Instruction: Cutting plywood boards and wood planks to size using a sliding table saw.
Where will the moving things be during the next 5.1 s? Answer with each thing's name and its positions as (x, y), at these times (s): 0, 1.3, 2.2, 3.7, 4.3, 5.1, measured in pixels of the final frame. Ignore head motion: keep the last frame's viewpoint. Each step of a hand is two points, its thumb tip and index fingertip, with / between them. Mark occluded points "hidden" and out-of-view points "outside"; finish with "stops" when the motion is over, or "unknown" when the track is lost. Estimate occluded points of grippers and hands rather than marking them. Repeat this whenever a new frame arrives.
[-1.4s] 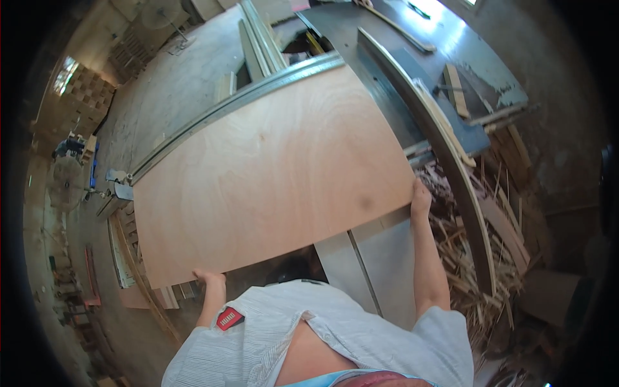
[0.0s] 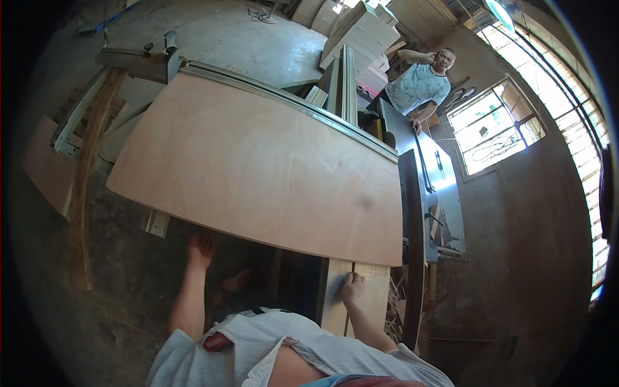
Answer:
large plywood boards: (276, 164) (276, 164) (276, 164) (276, 164) (301, 191) (317, 183)
saw's sliding table with crosscut fence: (356, 295) (356, 295) (356, 295) (356, 295) (355, 297) (368, 281)
left hand: (195, 232)/(202, 231) (289, 274)/(290, 267) (289, 281)/(291, 275) (184, 208)/(196, 197) unknown
right hand: (353, 273)/(354, 276) (337, 287)/(348, 278) (338, 289)/(349, 277) (339, 284)/(350, 275) (363, 268)/(346, 273) (373, 244)/(354, 256)

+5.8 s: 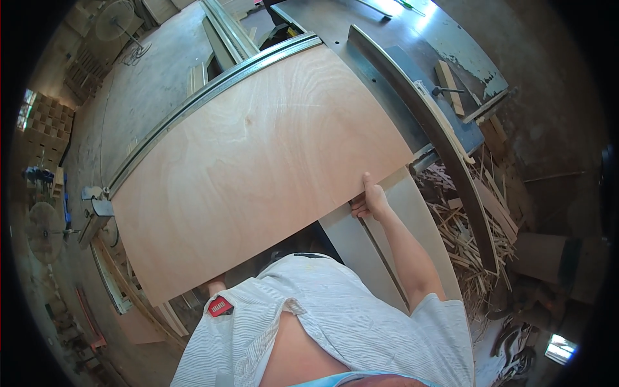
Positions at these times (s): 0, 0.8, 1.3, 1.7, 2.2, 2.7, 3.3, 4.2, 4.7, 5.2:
large plywood boards: (259, 163) (236, 135) (220, 116) (207, 102) (198, 90) (196, 89) (186, 118) (251, 202) (269, 216) (271, 220)
saw's sliding table with crosscut fence: (377, 244) (344, 198) (316, 170) (291, 144) (271, 124) (258, 121) (273, 157) (389, 278) (390, 299) (389, 308)
right hand: (368, 172)/(358, 199) (335, 128)/(328, 157) (312, 101)/(307, 129) (295, 81)/(291, 108) (277, 62)/(273, 86) (273, 61)/(268, 85) (289, 85)/(284, 116) (381, 191)/(369, 218) (430, 189)/(441, 190) (427, 197)/(426, 200)

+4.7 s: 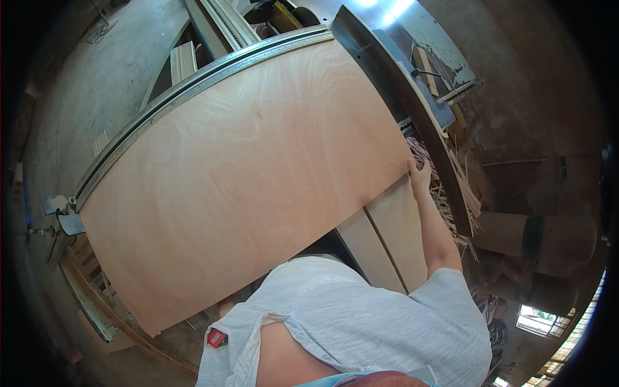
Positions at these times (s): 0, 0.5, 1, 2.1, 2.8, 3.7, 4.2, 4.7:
large plywood boards: (250, 179) (252, 183) (248, 184) (229, 192) (249, 178) (257, 165) (261, 164) (266, 169)
saw's sliding table with crosscut fence: (382, 242) (382, 251) (371, 269) (371, 269) (371, 269) (371, 269) (391, 260) (394, 276)
left hand: (210, 286)/(220, 281) (218, 292)/(228, 290) (142, 304)/(146, 303) (124, 281)/(130, 280) (133, 270)/(139, 270) (134, 267)/(136, 265) (133, 262)/(138, 260) (133, 261)/(134, 259)
right hand: (409, 157)/(418, 161) (406, 164)/(404, 170) (419, 168)/(416, 180) (297, 242)/(297, 239) (315, 226)/(315, 226) (377, 191)/(360, 213) (371, 186)/(355, 212) (371, 183)/(356, 207)

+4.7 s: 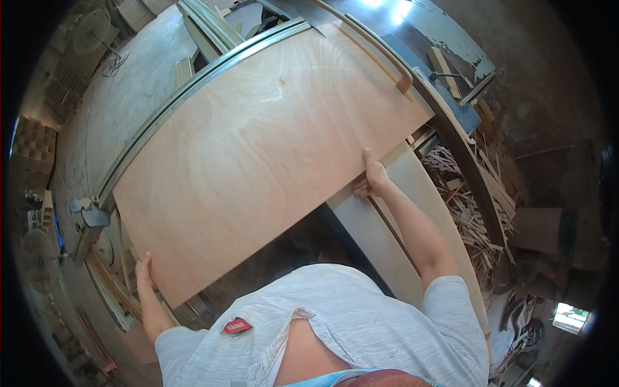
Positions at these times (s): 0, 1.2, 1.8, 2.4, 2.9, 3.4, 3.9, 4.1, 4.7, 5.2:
large plywood boards: (261, 150) (255, 151) (252, 158) (251, 144) (257, 153) (253, 160) (250, 159) (251, 157) (258, 149) (271, 143)
left hand: (147, 252)/(148, 253) (225, 229)/(229, 216) (225, 228)/(228, 216) (229, 230)/(232, 220) (231, 239)/(237, 228) (264, 268)/(269, 264) (153, 261)/(141, 268) (152, 261)/(157, 265) (164, 250)/(166, 257) (174, 243)/(175, 250)
right hand: (366, 149)/(357, 178) (365, 140)/(355, 164) (369, 143)/(357, 166) (400, 159)/(399, 163) (454, 217)/(455, 219) (358, 162)/(358, 175) (357, 164)/(360, 175) (357, 163)/(360, 174) (372, 150)/(375, 160) (384, 142)/(389, 154)

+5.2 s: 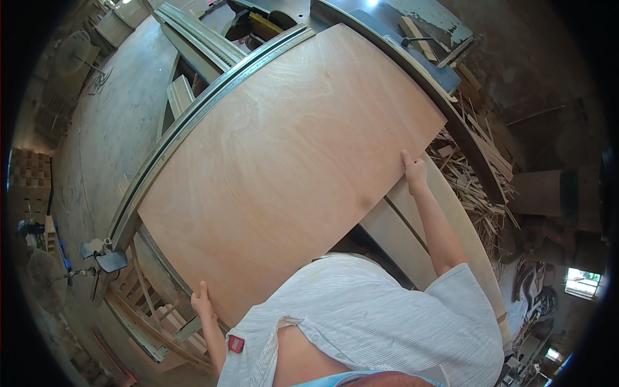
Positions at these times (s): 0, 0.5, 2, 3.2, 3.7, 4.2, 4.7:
large plywood boards: (285, 164) (288, 161) (289, 160) (285, 191) (277, 188) (274, 175) (274, 171)
saw's sliding table with crosscut fence: (416, 227) (416, 227) (418, 233) (417, 246) (414, 241) (413, 235) (415, 241)
left hand: (202, 281)/(203, 285) (203, 281)/(204, 285) (209, 305)/(212, 309) (210, 305)/(212, 309) (215, 309)/(215, 313) (214, 310)/(214, 315) (199, 277)/(194, 278)
right hand: (403, 151)/(406, 159) (406, 152)/(407, 164) (394, 155)/(386, 182) (395, 155)/(385, 179) (396, 157)/(388, 181) (393, 154)/(388, 182) (378, 167)/(380, 177)

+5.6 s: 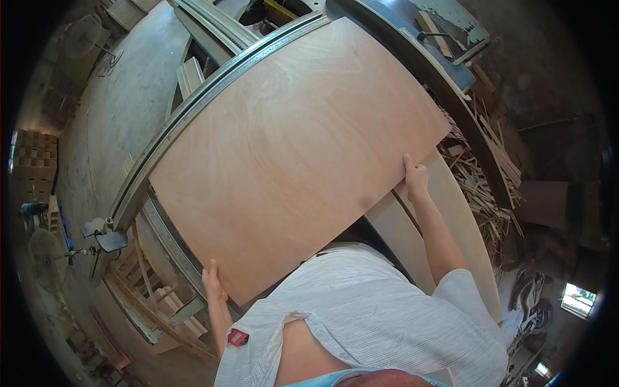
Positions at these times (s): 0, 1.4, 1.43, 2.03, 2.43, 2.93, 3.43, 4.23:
large plywood boards: (295, 150) (310, 133) (310, 132) (321, 137) (321, 139) (318, 136) (311, 150) (303, 149)
left hand: (211, 259)/(213, 257) (226, 250)/(226, 241) (226, 250)/(225, 240) (224, 245)/(226, 234) (211, 243)/(222, 232) (222, 248)/(224, 242) (229, 244)/(223, 237) (232, 245)/(230, 239)
right hand: (404, 155)/(404, 165) (414, 152)/(402, 182) (413, 152)/(401, 182) (413, 153)/(403, 181) (413, 148)/(403, 176) (414, 147)/(401, 169) (411, 151)/(399, 170) (410, 148)/(400, 171)

